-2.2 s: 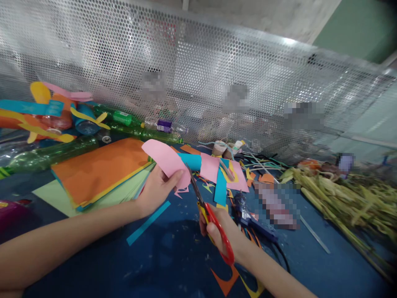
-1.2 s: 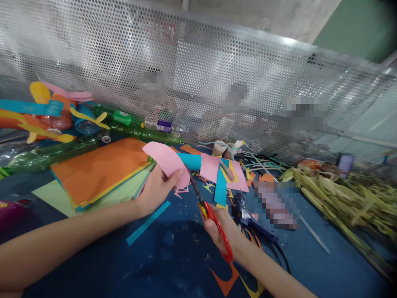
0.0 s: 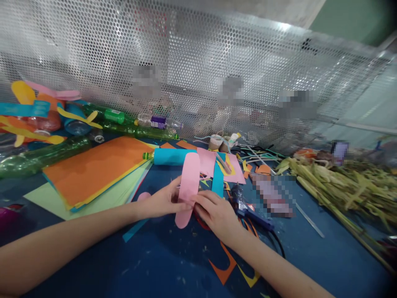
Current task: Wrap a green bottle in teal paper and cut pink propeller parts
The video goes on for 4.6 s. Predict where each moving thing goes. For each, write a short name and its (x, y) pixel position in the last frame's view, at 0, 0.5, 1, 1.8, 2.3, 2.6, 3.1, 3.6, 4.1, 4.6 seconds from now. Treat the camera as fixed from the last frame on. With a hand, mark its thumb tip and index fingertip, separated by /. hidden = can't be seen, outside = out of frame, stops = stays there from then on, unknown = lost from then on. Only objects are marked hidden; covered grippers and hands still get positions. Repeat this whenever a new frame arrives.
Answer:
rounded pink paper strip: (188, 189) (191, 187) (193, 189) (198, 190) (197, 190) (201, 189) (201, 185) (195, 179) (194, 177) (198, 183)
left hand: (191, 205)/(192, 177) (187, 189)/(190, 195) (193, 203)/(197, 203) (190, 196)/(188, 203) (189, 194)/(185, 201) (191, 194)/(191, 199) (193, 201)/(197, 199) (190, 193)/(191, 192) (190, 193)/(191, 193) (191, 200)/(194, 199)
right hand: (197, 204)/(188, 199) (198, 196)/(200, 200) (198, 195)/(201, 199) (209, 184)/(210, 190) (207, 186)/(206, 190) (189, 206)/(190, 207) (195, 202)/(193, 205) (199, 195)/(195, 200) (199, 195)/(197, 199) (195, 200)/(193, 201)

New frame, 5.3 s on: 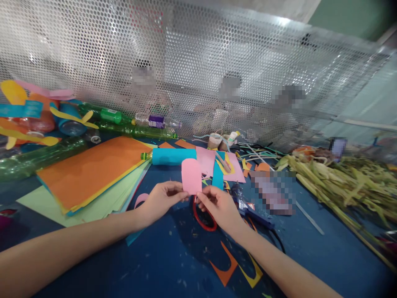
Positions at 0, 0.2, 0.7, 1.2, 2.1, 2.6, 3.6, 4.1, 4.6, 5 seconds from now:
rounded pink paper strip: (192, 176) (192, 177) (191, 177) (189, 179) (189, 186) (188, 187) (184, 196) (200, 184) (202, 182) (188, 195)
left hand: (188, 194)/(191, 192) (187, 195)/(191, 192) (185, 192)/(190, 194) (188, 194)/(187, 198) (185, 190)/(185, 196) (183, 186)/(182, 193) (191, 204)/(187, 205) (184, 193)/(180, 199) (182, 176)/(184, 161) (184, 199)/(196, 181)
right hand: (199, 193)/(198, 198) (199, 193)/(198, 197) (199, 193)/(198, 198) (197, 195)/(197, 199) (205, 187)/(204, 192) (199, 192)/(202, 199) (191, 206)/(188, 196) (212, 183)/(208, 186) (206, 184)/(202, 187) (201, 189)/(199, 193)

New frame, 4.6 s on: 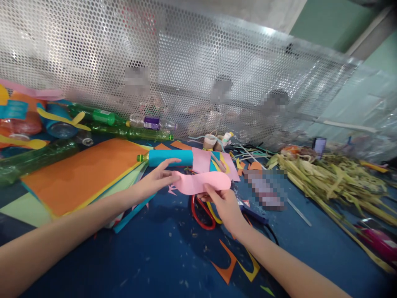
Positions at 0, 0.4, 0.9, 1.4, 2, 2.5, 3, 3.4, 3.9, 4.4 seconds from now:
red and yellow scissors: (203, 207) (203, 207) (203, 207) (203, 207) (203, 202) (208, 190) (206, 206) (205, 211) stops
rounded pink paper strip: (200, 182) (188, 195) (187, 195) (184, 200) (178, 189) (169, 170) (171, 176) (173, 184) stops
left hand: (181, 176)/(182, 162) (184, 199)/(195, 181) (182, 204)/(196, 182) (181, 208)/(195, 181) (177, 197)/(186, 167) (170, 177)/(177, 148) (170, 185)/(181, 154) (171, 193)/(184, 162) stops
right hand: (205, 184)/(200, 187) (200, 189)/(197, 193) (200, 188)/(199, 188) (199, 190)/(197, 190) (202, 200)/(209, 202) (209, 190)/(201, 200) (203, 205)/(204, 219) (199, 215)/(205, 223) stops

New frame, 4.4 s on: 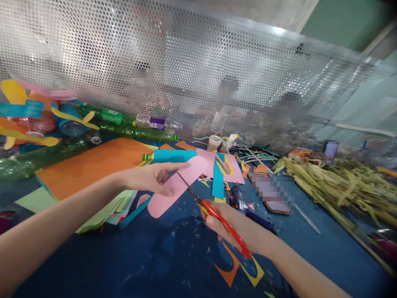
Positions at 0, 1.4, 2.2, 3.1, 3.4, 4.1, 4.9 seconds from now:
red and yellow scissors: (211, 212) (207, 213) (206, 212) (232, 174) (220, 168) (215, 166) (215, 166)
rounded pink paper strip: (177, 185) (174, 188) (172, 188) (164, 204) (167, 203) (158, 207) (166, 191)
rounded pink paper half: hidden hidden hidden hidden hidden (188, 207) (187, 194)
left hand: (175, 195)/(190, 163) (170, 199)/(189, 164) (169, 199)/(188, 165) (162, 209)/(184, 194) (164, 209)/(185, 194) (166, 211)/(188, 189) (168, 184)/(178, 187)
right hand: (203, 218)/(209, 225) (197, 224)/(214, 228) (193, 222)/(211, 227) (235, 180)/(234, 173) (221, 172)/(222, 171) (191, 202)/(187, 193) (200, 195)/(190, 190)

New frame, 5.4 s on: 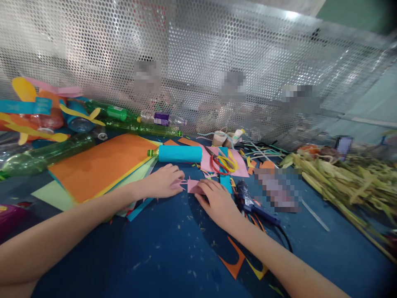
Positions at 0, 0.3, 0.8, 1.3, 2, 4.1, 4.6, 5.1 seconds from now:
rounded pink paper strip: (176, 185) (174, 176) (171, 174) (167, 170) stops
rounded pink paper half: (194, 186) (194, 184) (198, 186) (207, 181) stops
wide teal paper strip: (226, 182) (226, 182) (226, 182) (226, 182) (226, 182) hidden (225, 175) (225, 167)
thin pink paper scraps: (184, 181) (184, 181) (184, 181) (177, 179) (178, 203) hidden hidden hidden
left hand: (183, 188)/(183, 182) (175, 177)/(179, 176) (175, 181)/(172, 178) (155, 189)/(153, 193) (159, 185)/(160, 186) unknown
right hand: (199, 193)/(196, 186) (197, 194)/(194, 186) (194, 191)/(191, 180) (179, 181)/(178, 186) (177, 197)/(173, 196) (220, 179)/(220, 179) (224, 182)/(221, 182) (231, 167)/(224, 163)

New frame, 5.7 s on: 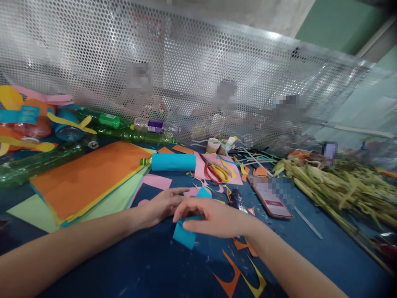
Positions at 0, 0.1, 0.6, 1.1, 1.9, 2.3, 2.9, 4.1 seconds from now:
wide teal paper strip: (191, 219) (190, 218) (187, 199) (192, 211) (192, 196) (193, 189) (193, 186) (193, 190)
left hand: (189, 198)/(192, 190) (188, 207)/(192, 189) (187, 200)/(191, 197) (183, 193)/(191, 206) (193, 210)/(195, 205) (192, 205)/(193, 206) (191, 203)/(189, 203) (193, 213)/(192, 208)
right hand: (188, 226)/(176, 224) (184, 249)/(170, 230) (191, 191)/(191, 189) (189, 190)/(192, 181) (198, 177)/(200, 178) (203, 172)/(204, 175) stops

